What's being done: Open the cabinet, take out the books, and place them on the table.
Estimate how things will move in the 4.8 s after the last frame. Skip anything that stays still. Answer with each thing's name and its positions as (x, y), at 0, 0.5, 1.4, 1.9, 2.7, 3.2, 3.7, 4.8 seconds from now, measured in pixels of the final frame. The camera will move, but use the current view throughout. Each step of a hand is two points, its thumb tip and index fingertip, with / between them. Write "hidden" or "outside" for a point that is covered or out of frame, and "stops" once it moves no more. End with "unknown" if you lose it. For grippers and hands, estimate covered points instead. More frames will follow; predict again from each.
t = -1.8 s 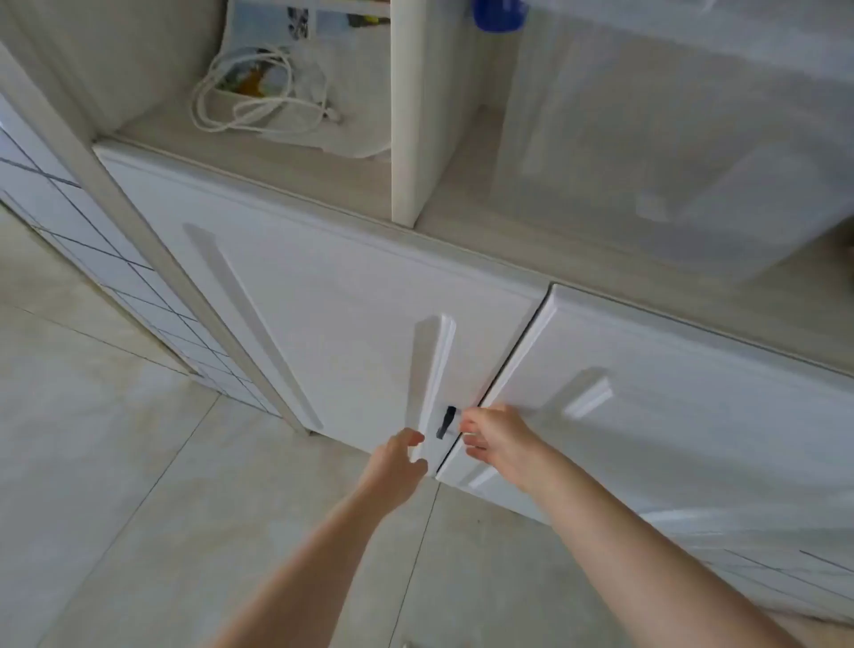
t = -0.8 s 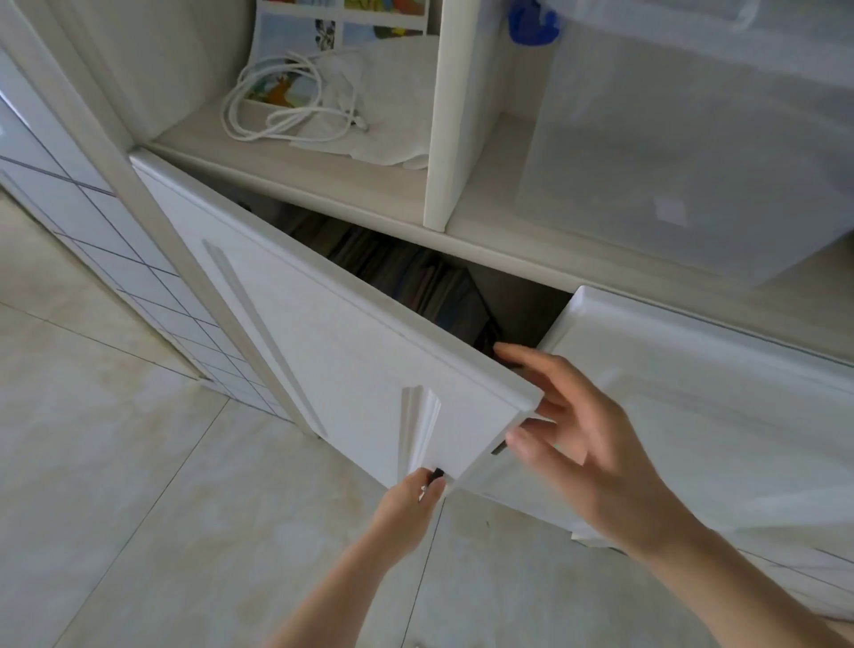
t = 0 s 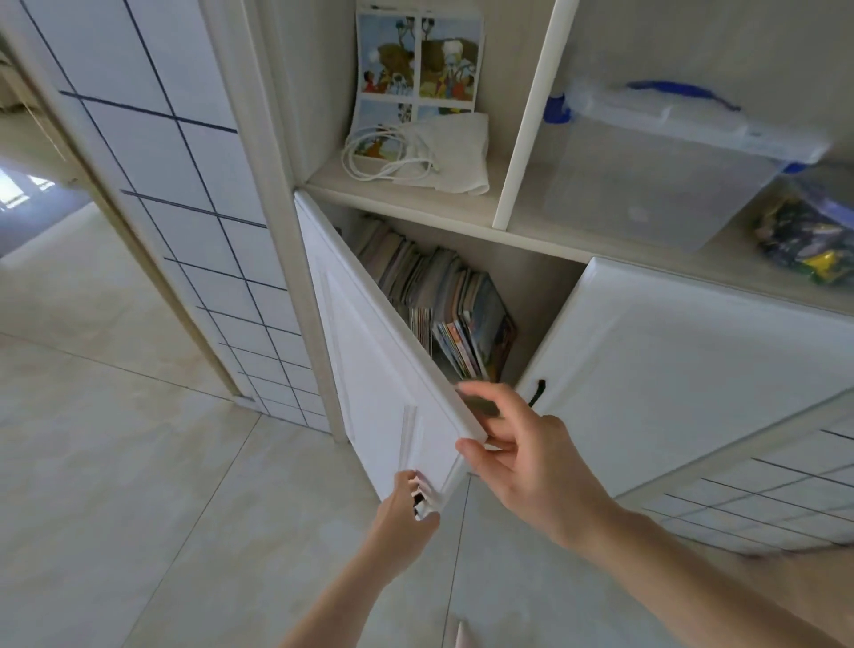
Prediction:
white cabinet door with black handle: (380, 367) (251, 367) (187, 391) (199, 411) stops
bunch of books with 'A New Toy' cover: (440, 301) (440, 301) (440, 301) (440, 301) (440, 301) (441, 294) (452, 292) (456, 293)
left hand: (438, 519)/(429, 478) (271, 506)/(256, 452) (85, 494)/(28, 484) (368, 397)/(359, 375) (431, 323)/(430, 308) (446, 332)/(433, 295) (452, 328)/(447, 300) (481, 316)/(446, 305)
right hand: (458, 444)/(458, 391) (244, 407)/(249, 373) (314, 354)/(305, 353) (498, 321)/(492, 324) (434, 297)/(467, 318) (438, 303)/(465, 313) (464, 313)/(478, 319) (470, 311)/(491, 297)

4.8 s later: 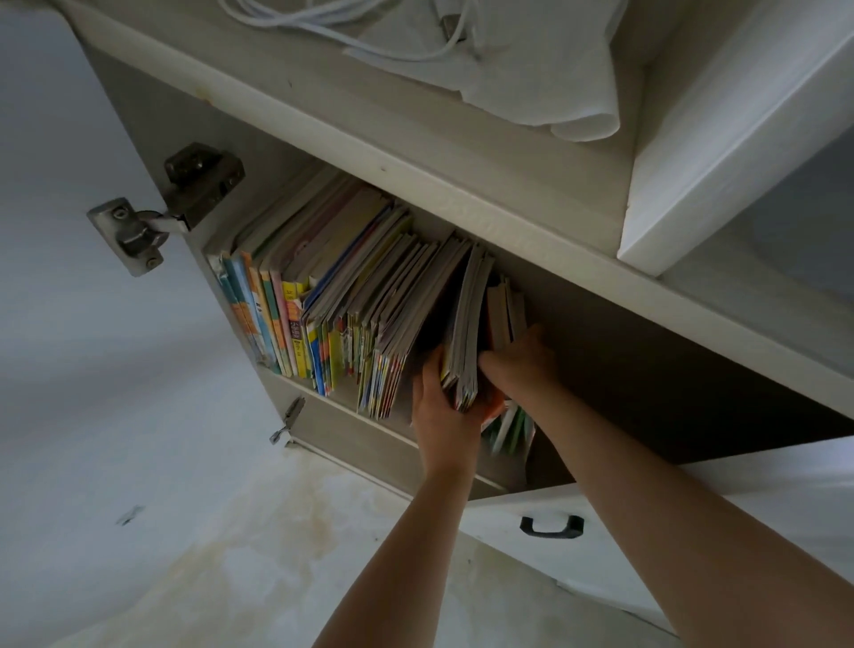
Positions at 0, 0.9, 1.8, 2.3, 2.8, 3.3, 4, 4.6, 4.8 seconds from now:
bunch of books with 'A New Toy' cover: (464, 334) (379, 434) hidden hidden hidden hidden hidden hidden hidden
bunch of books with orange and blue 'Monster' covers: (507, 361) (494, 436) hidden hidden hidden hidden hidden hidden hidden
left hand: (499, 384)/(442, 346) (387, 424)/(359, 396) unknown
right hand: (480, 360)/(520, 339) (514, 415)/(553, 413) unknown

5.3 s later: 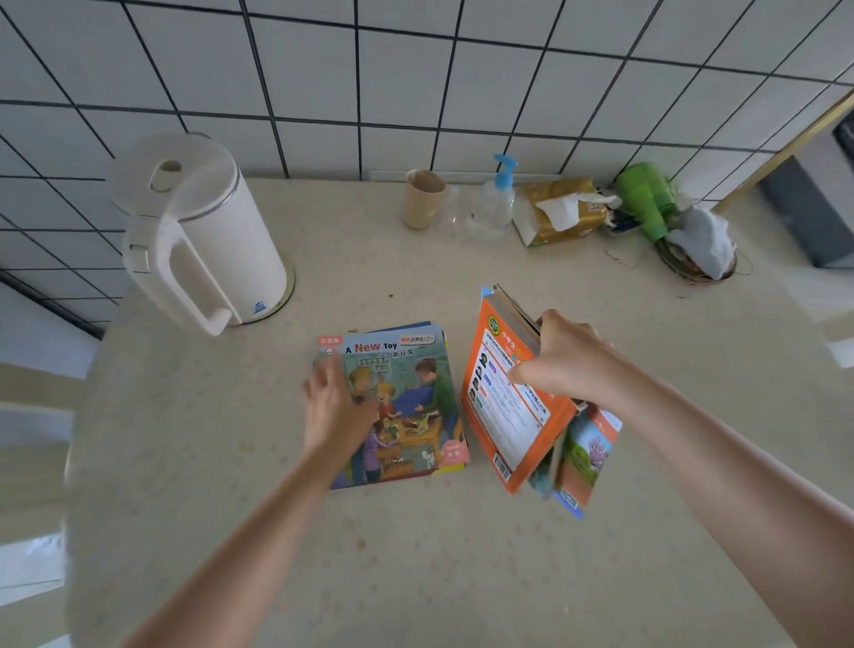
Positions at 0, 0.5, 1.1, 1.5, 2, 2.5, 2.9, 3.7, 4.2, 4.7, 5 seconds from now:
bunch of books with orange and blue 'Monster' covers: (527, 398) (547, 378) (605, 408) (584, 413) (580, 426) (544, 411) (430, 387) (394, 385) (394, 389) (390, 400) (390, 400)
left hand: (374, 395)/(343, 354) (580, 455)/(518, 388) (555, 467)/(550, 410) (535, 468)/(526, 440) (550, 491)/(538, 428) (520, 456)/(491, 406) (402, 405)/(385, 389) (379, 389)/(346, 387) (371, 390)/(328, 375) (433, 399)/(438, 380) (630, 580)/(659, 583)
right hand: (519, 373)/(537, 347) (535, 346)/(576, 338) (582, 387)/(631, 385) (638, 429)/(629, 387) (583, 403)/(581, 406) (578, 410)/(555, 375) (469, 373)/(461, 358) (419, 381)/(421, 361) (424, 379)/(431, 356) (563, 431)/(567, 404) outside/(767, 616)

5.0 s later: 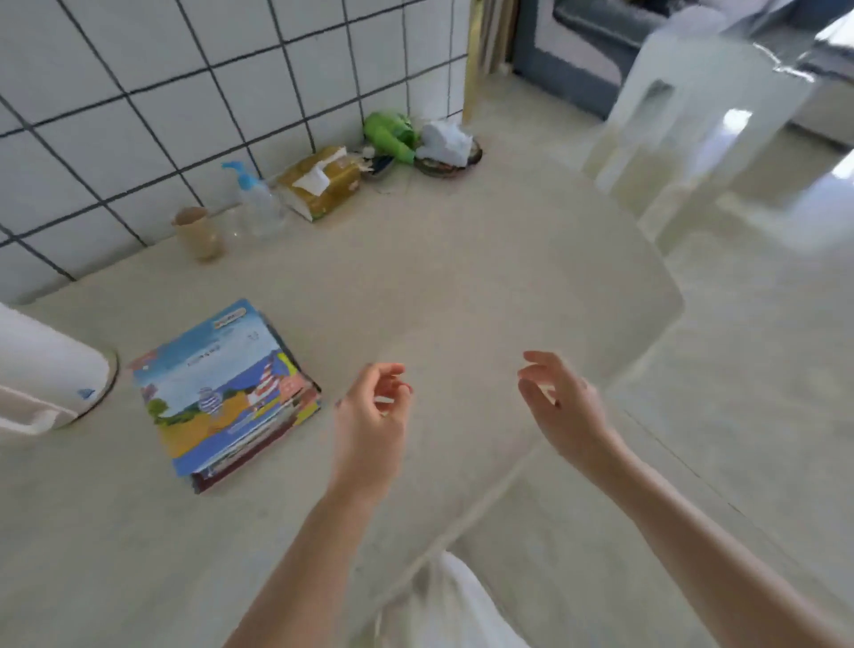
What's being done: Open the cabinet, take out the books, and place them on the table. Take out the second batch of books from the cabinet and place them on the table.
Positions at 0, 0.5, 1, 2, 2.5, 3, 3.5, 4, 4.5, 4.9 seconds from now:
left hand: (403, 386)/(410, 373) outside outside unknown
right hand: (524, 384)/(522, 359) outside unknown

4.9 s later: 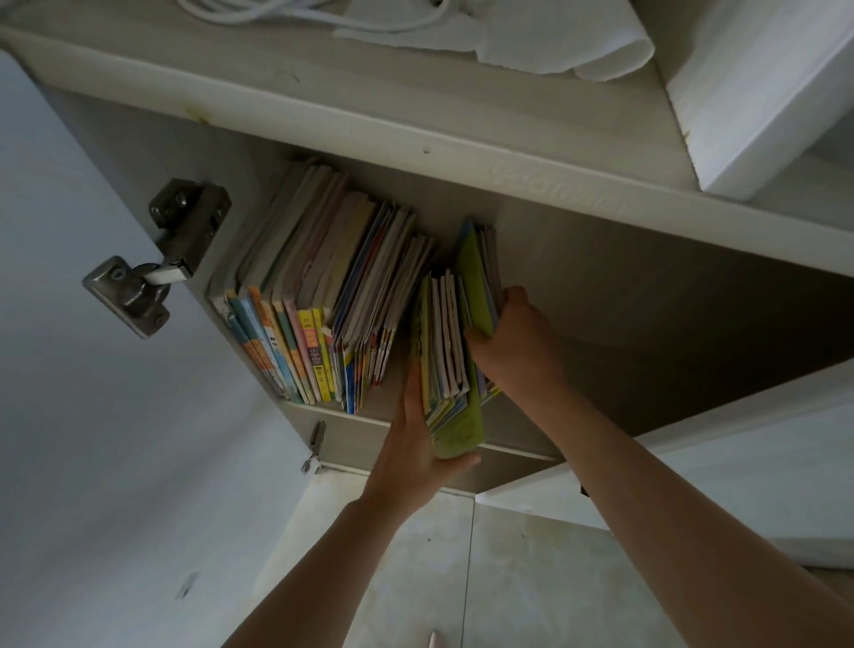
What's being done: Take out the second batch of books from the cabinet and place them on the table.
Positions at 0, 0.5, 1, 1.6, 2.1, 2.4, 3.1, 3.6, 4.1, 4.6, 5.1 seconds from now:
bunch of small books with green hippo cover: (440, 345) (438, 354) (397, 330) (412, 374) (393, 460) (344, 529) outside hidden hidden hidden hidden
bunch of books with purple and green covers: (478, 327) (483, 327) (443, 318) (501, 373) (576, 509) outside hidden hidden hidden hidden hidden
left hand: (485, 456)/(423, 354) (451, 423)/(421, 354) (420, 373)/(401, 359) (418, 405)/(409, 395) (394, 490)/(386, 451) outside/(265, 583) unknown
right hand: (465, 326)/(493, 307) (472, 335)/(502, 300) (445, 353)/(468, 267) (509, 382)/(525, 327) (588, 507)/(620, 444) outside/(814, 608) unknown

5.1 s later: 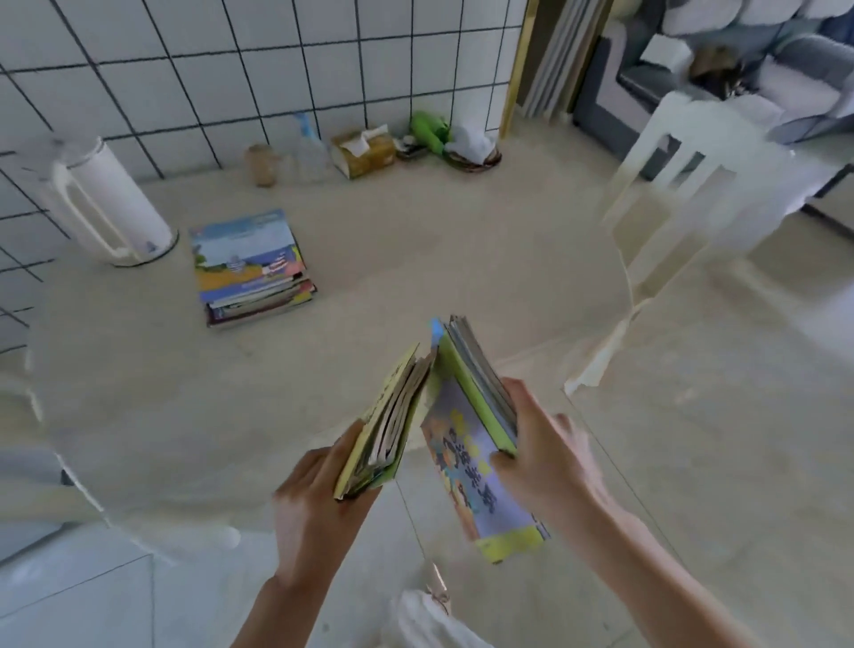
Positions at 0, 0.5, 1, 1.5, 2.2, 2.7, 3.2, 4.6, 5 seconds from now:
bunch of small books with green hippo cover: (387, 421) (302, 318) (270, 251) (283, 243) (261, 272) (228, 221) (230, 231) (239, 236) (239, 236)
bunch of books with purple and green covers: (478, 434) (383, 292) (329, 229) (341, 234) (331, 247) (341, 241) (340, 227) (357, 218) (385, 213)
left hand: (378, 479)/(363, 430) (309, 364)/(286, 335) (274, 283)/(267, 270) (296, 275)/(283, 263) (267, 294)/(259, 279) (210, 226)/(210, 231) (211, 234)/(220, 241) (365, 276)/(348, 227) (402, 274)/(378, 227)
right hand: (504, 446)/(494, 381) (415, 304)/(389, 249) (353, 229)/(334, 184) (359, 237)/(354, 202) (344, 252)/(341, 218) (358, 233)/(353, 208) (356, 218)/(351, 195) (372, 211)/(382, 199) (383, 210)/(396, 204)

